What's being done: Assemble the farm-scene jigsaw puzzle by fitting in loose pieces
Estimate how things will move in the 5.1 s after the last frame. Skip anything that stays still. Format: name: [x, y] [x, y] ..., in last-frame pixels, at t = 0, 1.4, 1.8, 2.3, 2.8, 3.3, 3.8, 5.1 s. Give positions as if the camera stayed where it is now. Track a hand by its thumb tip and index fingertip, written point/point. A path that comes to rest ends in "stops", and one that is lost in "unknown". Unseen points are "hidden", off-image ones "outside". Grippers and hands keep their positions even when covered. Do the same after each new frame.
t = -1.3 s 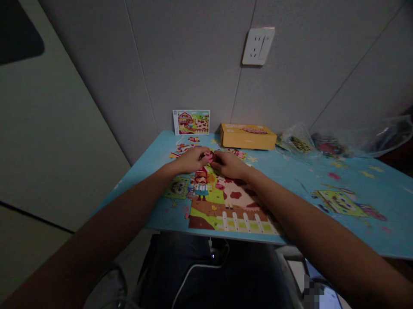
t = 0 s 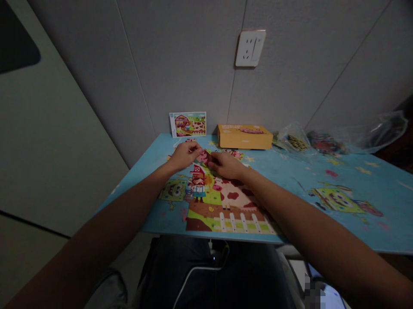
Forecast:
pink and brown pig puzzle piece: [202, 158] [200, 165] [186, 192] [185, 202] [181, 203] hidden hidden [168, 205]
left hand: [201, 151]/[201, 155] [208, 160]/[205, 163] [192, 186]/[192, 187] [185, 202]/[196, 194] [179, 199]/[184, 200] [147, 206]/[156, 206] [173, 207]/[177, 198] [161, 203]/[167, 198]

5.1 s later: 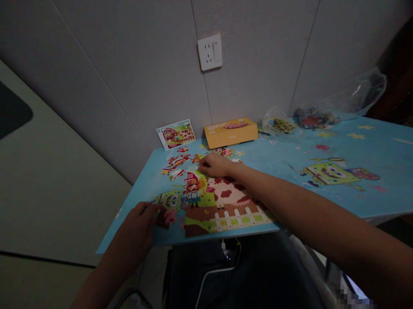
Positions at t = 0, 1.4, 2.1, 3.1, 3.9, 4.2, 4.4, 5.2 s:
pink and brown pig puzzle piece: [166, 217] [163, 214] [162, 212] [155, 200] [152, 197] stops
pink, brown and green puzzle piece: [223, 152] [223, 152] [223, 152] [223, 153] [222, 151] [222, 150] [220, 152] [174, 200]
left hand: [158, 217]/[165, 210] [168, 217]/[165, 207] [162, 214]/[165, 199] [153, 204]/[159, 197] [158, 197]/[163, 192] [182, 236]/[194, 222] [185, 237]/[196, 224] [171, 203]/[175, 191]
right hand: [200, 168]/[204, 171] [200, 169]/[203, 172] [200, 169]/[202, 171] [219, 152]/[225, 147] unknown

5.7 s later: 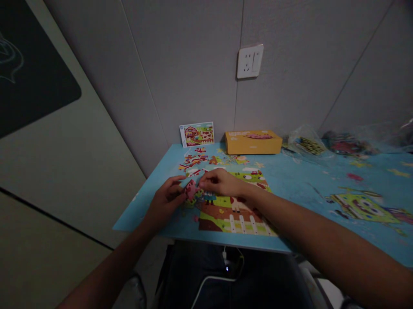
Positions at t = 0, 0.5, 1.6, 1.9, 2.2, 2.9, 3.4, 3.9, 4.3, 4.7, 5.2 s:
pink, brown and green puzzle piece: [192, 191] [197, 200] [188, 208] [186, 215] [185, 216] [184, 218] [189, 218] stops
left hand: [189, 195]/[188, 181] [194, 202]/[194, 186] [196, 207]/[189, 209] [190, 226]/[194, 216] [189, 222]/[192, 213] [192, 232]/[193, 211] [199, 230]/[196, 213] [199, 228]/[195, 214] [199, 229]/[196, 214] [191, 209]/[191, 202] [181, 193]/[182, 191]
right hand: [201, 185]/[202, 190] [196, 191]/[202, 196] [212, 169]/[214, 175] [212, 169]/[215, 175] [212, 169]/[215, 176] [212, 171]/[215, 177] [212, 172]/[216, 178] stops

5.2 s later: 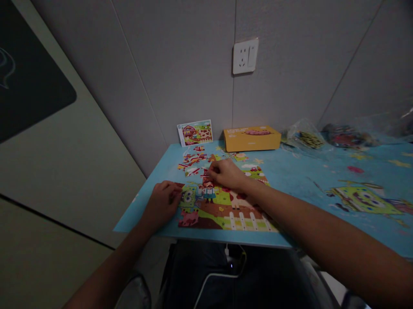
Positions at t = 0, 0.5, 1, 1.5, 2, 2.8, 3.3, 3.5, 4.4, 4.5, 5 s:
pink and brown pig puzzle piece: [176, 189] [176, 192] [177, 195] [181, 200] [181, 205] [178, 204] [178, 201] [178, 202] [174, 213] [174, 215] [172, 217]
left hand: [180, 193]/[182, 190] [180, 192]/[180, 185] [178, 194]/[181, 183] [182, 196]/[180, 194] [182, 198]/[178, 197] [180, 194]/[180, 190] [177, 192]/[182, 183] [175, 197]/[179, 191] [173, 224]/[179, 213] [173, 224]/[178, 220] [172, 226]/[179, 226]

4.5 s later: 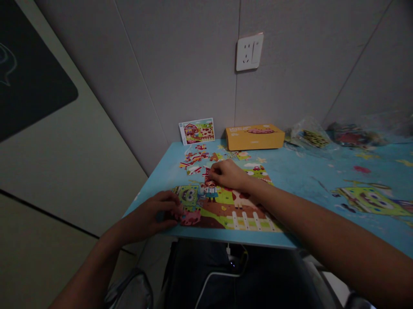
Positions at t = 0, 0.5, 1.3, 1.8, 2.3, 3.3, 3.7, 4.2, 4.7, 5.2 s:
red and white barn puzzle piece: [185, 164] [185, 164] hidden hidden hidden hidden hidden hidden hidden [197, 167]
left hand: [175, 222]/[181, 219] [174, 225]/[181, 225] [188, 156]/[185, 158] [201, 176]/[198, 169] [201, 160]/[202, 156] [197, 164]/[204, 161] [189, 158]/[188, 155] [195, 161]/[188, 156] [198, 162]/[195, 151] [200, 161]/[204, 156]
right hand: [210, 174]/[214, 179] [211, 175]/[214, 179] [222, 164]/[223, 168] [219, 168]/[221, 172] stops

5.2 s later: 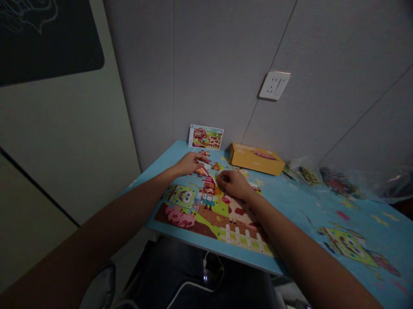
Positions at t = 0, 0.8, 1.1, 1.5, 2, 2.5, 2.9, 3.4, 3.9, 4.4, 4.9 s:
left hand: [204, 165]/[209, 162] [202, 177]/[206, 168] [197, 177]/[206, 167] [200, 174]/[206, 169] [203, 176]/[206, 176] [203, 176]/[205, 176] [205, 175]/[203, 178] [205, 175]/[203, 178] [205, 175]/[201, 178] [205, 173]/[201, 178] [202, 176]/[205, 176]

